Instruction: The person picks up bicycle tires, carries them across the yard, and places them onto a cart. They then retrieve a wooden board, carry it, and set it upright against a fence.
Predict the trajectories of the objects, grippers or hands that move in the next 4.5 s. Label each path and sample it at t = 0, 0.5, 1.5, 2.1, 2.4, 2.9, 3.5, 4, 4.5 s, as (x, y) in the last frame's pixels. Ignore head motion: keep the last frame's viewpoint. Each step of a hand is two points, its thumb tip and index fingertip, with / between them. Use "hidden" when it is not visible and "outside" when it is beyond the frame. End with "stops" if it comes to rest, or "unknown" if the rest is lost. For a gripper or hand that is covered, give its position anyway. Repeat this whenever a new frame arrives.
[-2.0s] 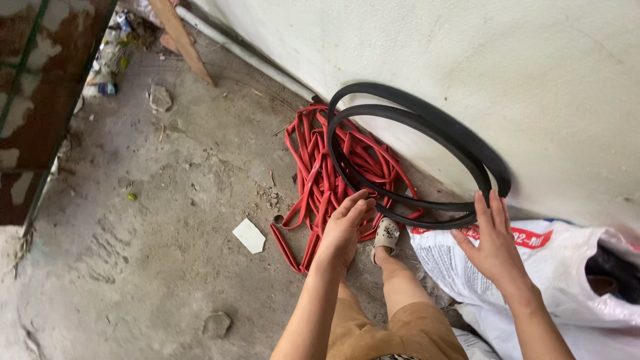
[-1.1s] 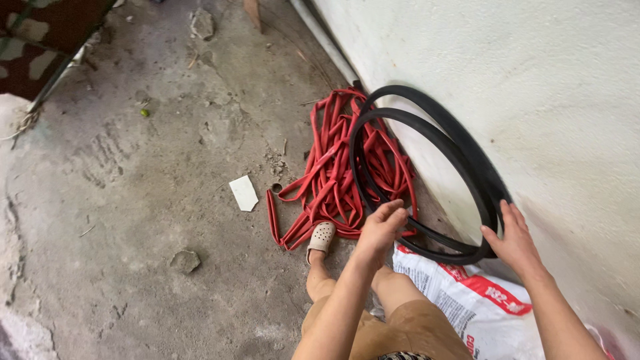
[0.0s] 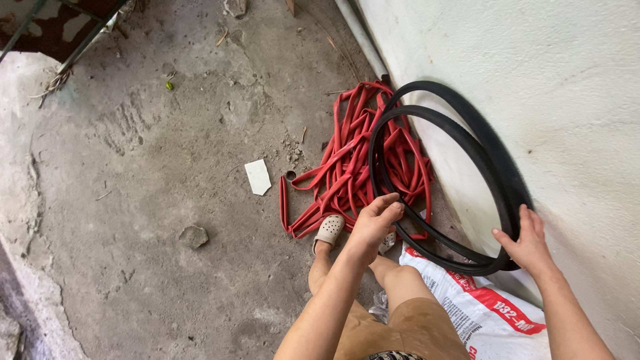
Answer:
black bicycle tire: (440, 190) (440, 189) (438, 186) (429, 194) (419, 197) (407, 200) (372, 215) (310, 217) (239, 214)
black bicycle tire: (453, 174) (446, 173) (440, 174) (442, 175) (431, 176) (418, 183) (381, 204) (354, 203) (349, 192)
left hand: (397, 206)/(397, 195) (386, 208)/(388, 200) (388, 203)/(391, 194) (395, 212)/(397, 203) (391, 221)/(393, 212) (383, 228)/(385, 219) (371, 225)/(388, 225) (336, 222)/(347, 217) (257, 220)/(265, 209)
right hand: (494, 232)/(526, 207) (494, 229)/(525, 205) (490, 229)/(514, 213) (480, 234)/(509, 220) (463, 239)/(487, 220) (449, 244)/(458, 230) (406, 249)/(414, 230) (408, 241)/(416, 221) (412, 197)/(412, 193)

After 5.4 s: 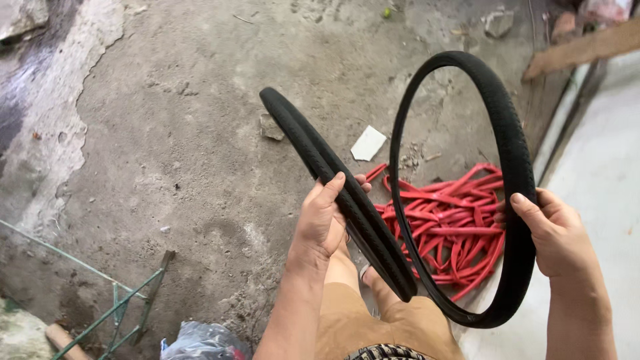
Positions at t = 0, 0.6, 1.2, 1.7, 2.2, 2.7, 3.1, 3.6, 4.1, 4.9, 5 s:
black bicycle tire: (339, 192) (181, 133) (80, 82) (24, 45) outside outside outside outside outside outside outside
black bicycle tire: (463, 189) (337, 79) (195, 5) outside outside outside outside outside outside outside outside
left hand: (338, 175)/(348, 171) (166, 118)/(194, 110) (55, 63)/(76, 62) outside/(1, 45) outside outside outside outside outside outside outside
right hand: (517, 196)/(508, 194) (378, 45)/(381, 54) outside outside outside outside outside outside outside outside outside

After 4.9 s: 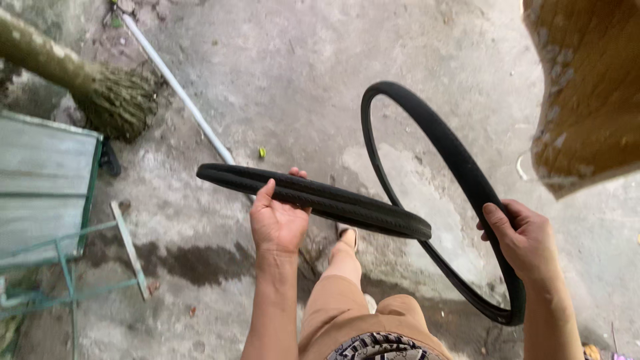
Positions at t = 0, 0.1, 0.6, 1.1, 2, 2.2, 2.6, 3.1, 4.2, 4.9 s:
black bicycle tire: (314, 201) (315, 167) (296, 32) outside outside outside outside outside outside outside
black bicycle tire: (443, 203) (441, 175) (434, 60) outside outside outside outside outside outside outside
left hand: (271, 180)/(286, 170) (276, 144)/(288, 139) (274, 19)/(281, 22) outside outside outside outside outside outside outside
right hand: (487, 207)/(482, 211) (483, 173)/(477, 182) (481, 40)/(475, 56) outside outside outside outside outside outside outside

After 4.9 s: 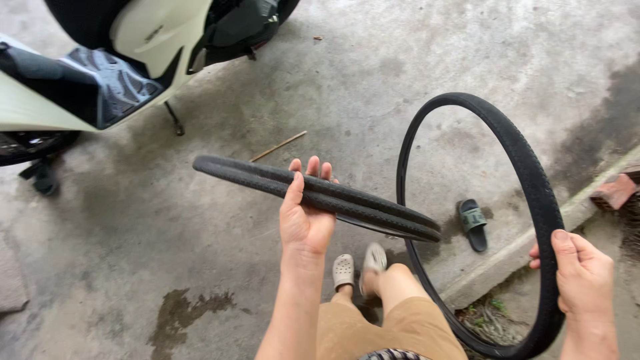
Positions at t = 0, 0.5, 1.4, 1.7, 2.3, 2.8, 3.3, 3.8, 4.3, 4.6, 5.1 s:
black bicycle tire: (317, 198) (365, 74) outside outside outside outside outside outside outside outside outside
black bicycle tire: (481, 225) (502, 136) (544, 1) outside outside outside outside outside outside outside outside
left hand: (298, 175)/(295, 163) (361, 51)/(357, 46) outside outside outside outside outside outside outside outside outside
right hand: (557, 230)/(540, 242) (570, 121)/(554, 135) outside outside outside outside outside outside outside outside outside

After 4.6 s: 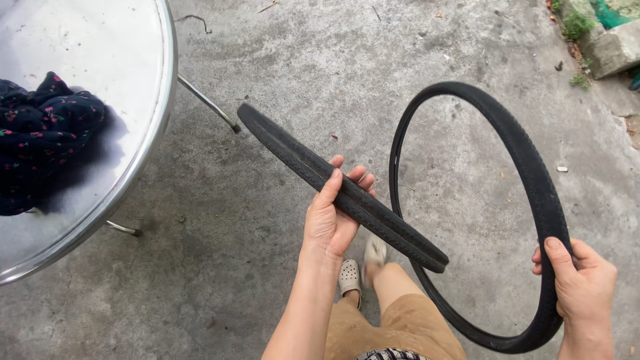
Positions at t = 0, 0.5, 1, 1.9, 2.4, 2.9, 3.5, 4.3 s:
black bicycle tire: (342, 189) (306, 57) outside outside outside outside outside outside
black bicycle tire: (480, 216) (436, 98) outside outside outside outside outside outside
left hand: (337, 172)/(340, 159) (284, 34)/(298, 30) outside outside outside outside outside outside
right hand: (549, 240)/(542, 246) (481, 81)/(480, 91) outside outside outside outside outside outside

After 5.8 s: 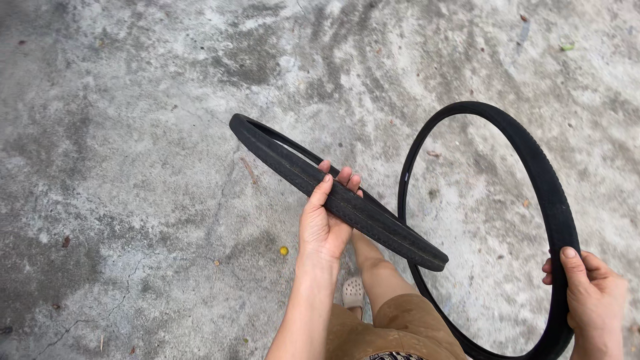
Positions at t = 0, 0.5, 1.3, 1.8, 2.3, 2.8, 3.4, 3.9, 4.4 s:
black bicycle tire: (338, 194) (275, 66) outside outside outside outside outside outside outside
black bicycle tire: (488, 237) (443, 78) outside outside outside outside outside outside outside
left hand: (329, 180)/(327, 164) (250, 39)/(247, 34) outside outside outside outside outside outside outside
right hand: (565, 251)/(555, 258) (489, 67)/(486, 81) outside outside outside outside outside outside outside

